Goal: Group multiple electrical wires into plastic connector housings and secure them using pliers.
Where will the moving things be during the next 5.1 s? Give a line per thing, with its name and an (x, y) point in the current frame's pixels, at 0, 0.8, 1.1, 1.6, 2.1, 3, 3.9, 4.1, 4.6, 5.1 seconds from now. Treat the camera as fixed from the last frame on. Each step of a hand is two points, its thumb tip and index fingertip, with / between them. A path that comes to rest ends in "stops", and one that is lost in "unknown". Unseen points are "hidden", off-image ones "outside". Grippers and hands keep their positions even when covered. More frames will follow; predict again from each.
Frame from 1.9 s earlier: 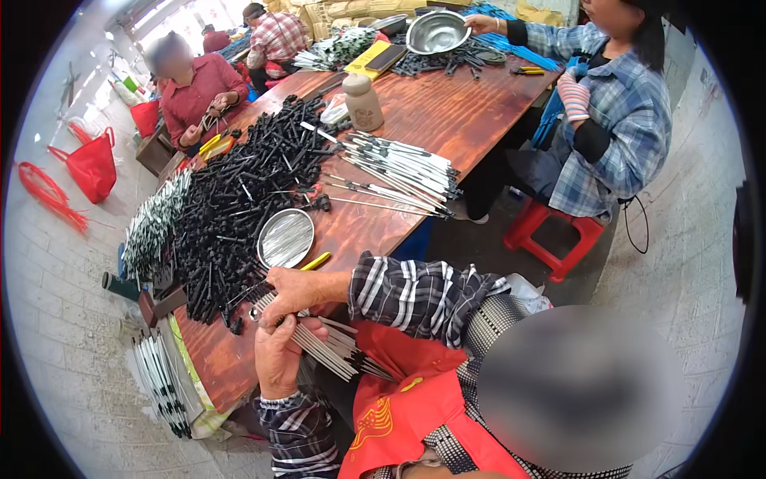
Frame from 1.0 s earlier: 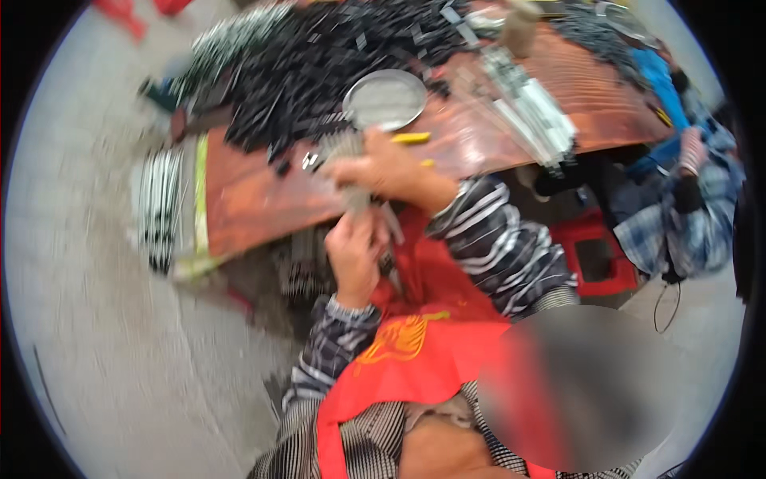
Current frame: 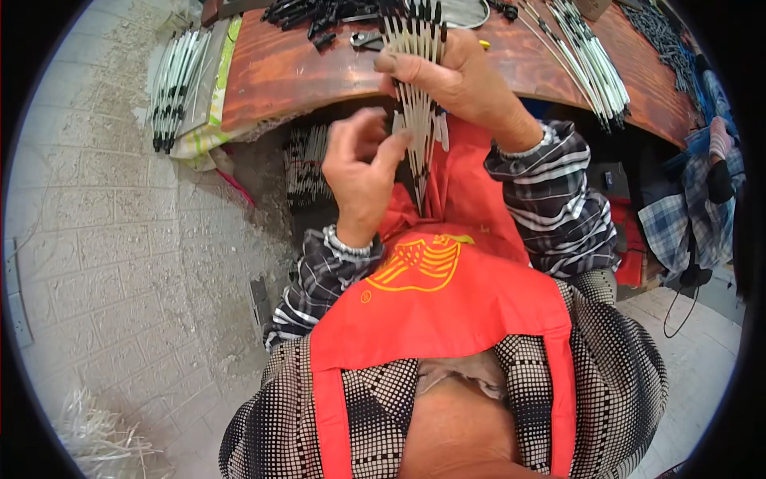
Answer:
bundle of white and black ribs: (415, 102) (438, 263) (428, 256) (433, 267) (445, 275) (445, 269) (444, 269) (443, 267) (436, 257) (435, 267)
left hand: (405, 134)/(375, 111) (406, 260)/(423, 213) (374, 193)/(380, 195) (399, 194)/(405, 193) (418, 204)/(426, 211) (396, 208)/(400, 202) (411, 215)/(417, 219) (409, 212)/(419, 215) (412, 175)/(415, 195) (431, 201)/(428, 207)
right hand: (389, 67)/(383, 67) (427, 279)/(414, 259) (419, 277)/(408, 257) (422, 276)/(413, 256) (429, 284)/(421, 264) stops

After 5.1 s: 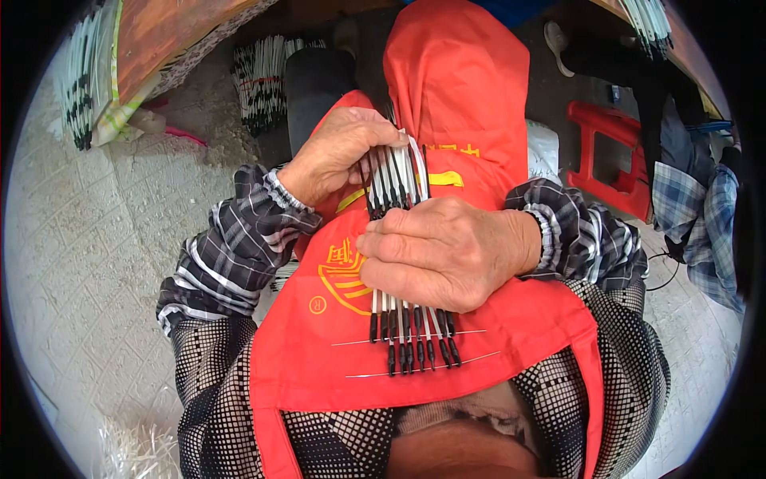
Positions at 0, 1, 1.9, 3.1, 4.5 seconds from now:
bundle of white and black ribs: (402, 245) (398, 238) (395, 248) (386, 254) (394, 255)
left hand: (401, 138)/(397, 147) (374, 97)/(398, 104) (368, 113)/(391, 122) (394, 123)/(409, 133) (384, 121)/(403, 132)
right hand: (392, 285)/(377, 262) (394, 274)/(379, 255) (416, 297)/(353, 283) (405, 152)/(423, 159) (418, 140)/(423, 146)

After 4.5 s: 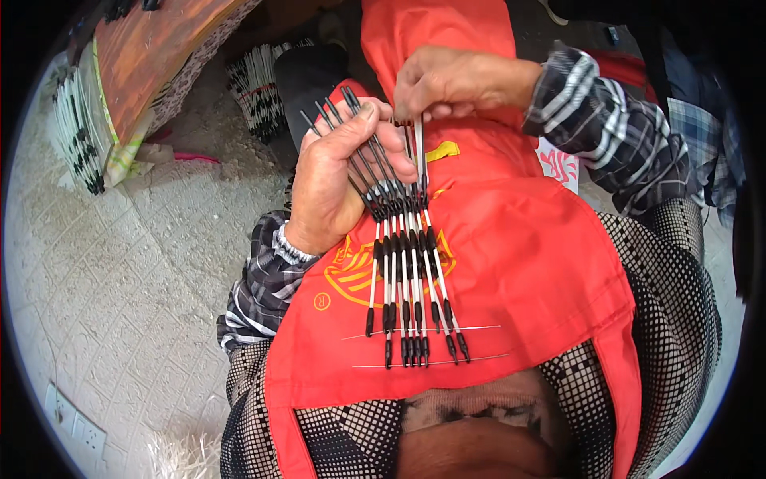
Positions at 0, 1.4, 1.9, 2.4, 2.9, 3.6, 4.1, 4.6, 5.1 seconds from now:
thin metal wire pin: hidden hidden hidden hidden hidden hidden (384, 39) (393, 76) (393, 76)
left hand: (359, 101)/(383, 107) (401, 131)/(441, 132) (409, 141)/(446, 151) (400, 137)/(445, 122) (405, 128)/(451, 132) (400, 140)/(432, 116) (389, 130)/(425, 89) (390, 130)/(425, 95) (386, 124)/(422, 92)
right hand: (405, 112)/(413, 118) (407, 112)/(377, 69) (362, 106)/(324, 77) (377, 123)/(352, 106) (364, 58)/(349, 39) unknown

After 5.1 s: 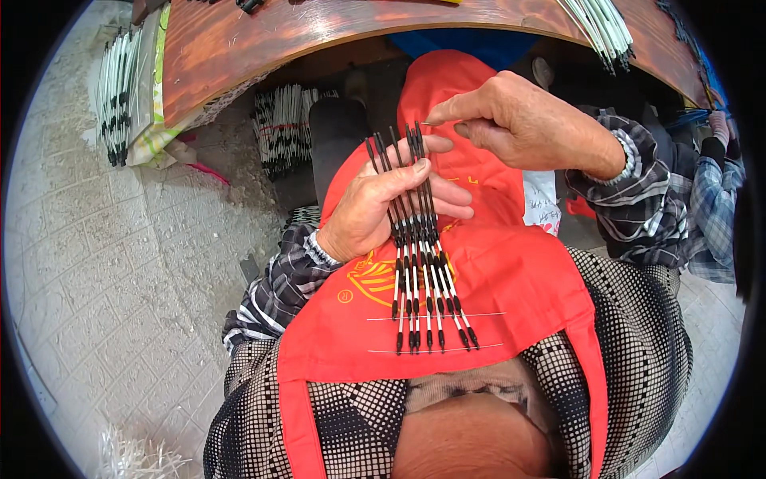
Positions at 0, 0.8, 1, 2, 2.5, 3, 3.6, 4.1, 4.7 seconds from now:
thin metal wire pin: (431, 123) (424, 122) (417, 124) (415, 126) (409, 124) (407, 131) (418, 122) (415, 124) (408, 129)
left hand: (419, 158)/(444, 141) (399, 155)/(419, 147) (401, 154)/(424, 145) (416, 160)/(434, 147) (405, 153)/(434, 145) (405, 155)/(436, 155) (409, 157)/(439, 159) (406, 154)/(434, 147) (404, 153)/(443, 147)
right hand: (480, 130)/(446, 125) (471, 124)/(434, 120) (467, 127)/(429, 121) (466, 128)/(426, 121) (453, 128)/(418, 121) (429, 136)/(422, 137) (436, 124)/(445, 120) (439, 126)/(443, 127) (427, 132)/(409, 127)

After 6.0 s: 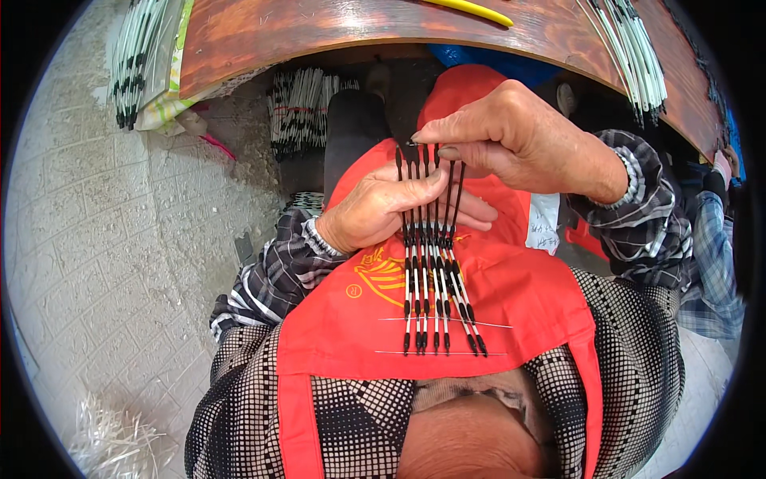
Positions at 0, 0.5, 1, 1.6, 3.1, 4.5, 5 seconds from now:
bundle of white and black ribs: (431, 251) (431, 250) (429, 249) (431, 249) (428, 248) (442, 252) (418, 218)
thin metal wire pin: (431, 144) (424, 140) (416, 142) (416, 144) (407, 141) hidden (399, 130)
left hand: (442, 165)/(477, 175) (447, 174)/(479, 180) (439, 196)/(477, 176) (445, 201)/(478, 181) (439, 192)/(481, 181) (447, 177)/(466, 216) (426, 148)/(436, 187)
right hand: (453, 153)/(429, 141) (445, 148)/(424, 136) (432, 146)/(412, 137) (431, 150)/(415, 138) (428, 149)/(417, 142) (480, 172)/(480, 165) (440, 138)/(442, 135)

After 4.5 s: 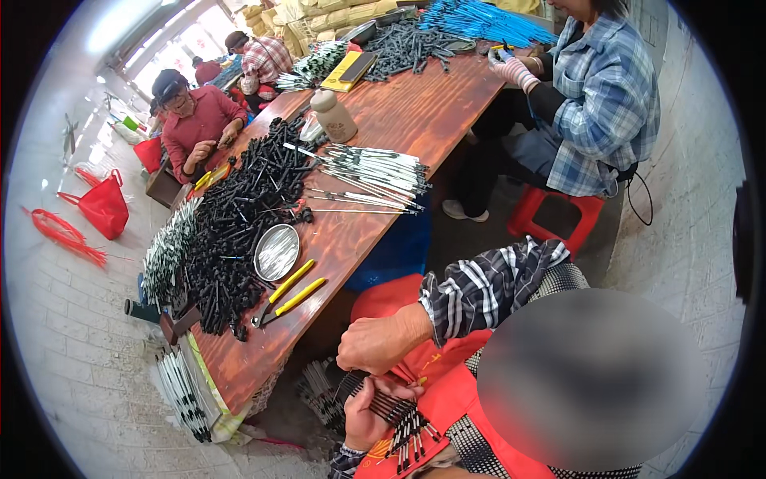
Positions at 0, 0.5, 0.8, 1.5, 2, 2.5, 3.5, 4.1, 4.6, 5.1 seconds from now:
bundle of white and black ribs: (393, 411) (377, 405) (366, 405) (363, 404) (364, 406) (373, 408) (385, 411) (378, 402) (373, 402) (391, 412)
thin metal wire pin: hidden (332, 377) (328, 376) (330, 374) (333, 375) (339, 380) (340, 393) (340, 386) (344, 381) hidden
left hand: (364, 379)/(386, 386) (355, 373)/(374, 385) (352, 374)/(367, 383) (351, 374)/(369, 385) (346, 369)/(356, 383) (350, 372)/(362, 386) (358, 381)/(369, 391) (362, 374)/(372, 377) (370, 379)/(373, 381) (393, 395)/(388, 400)
right hand: (365, 366)/(366, 362) (350, 366)/(351, 363) (351, 366)/(344, 361) (350, 363)/(342, 358) (388, 418)/(362, 424) (397, 444)/(381, 441) (417, 445)/(393, 446) (406, 435)/(388, 433) (387, 431)/(365, 429) (376, 420)/(359, 416)

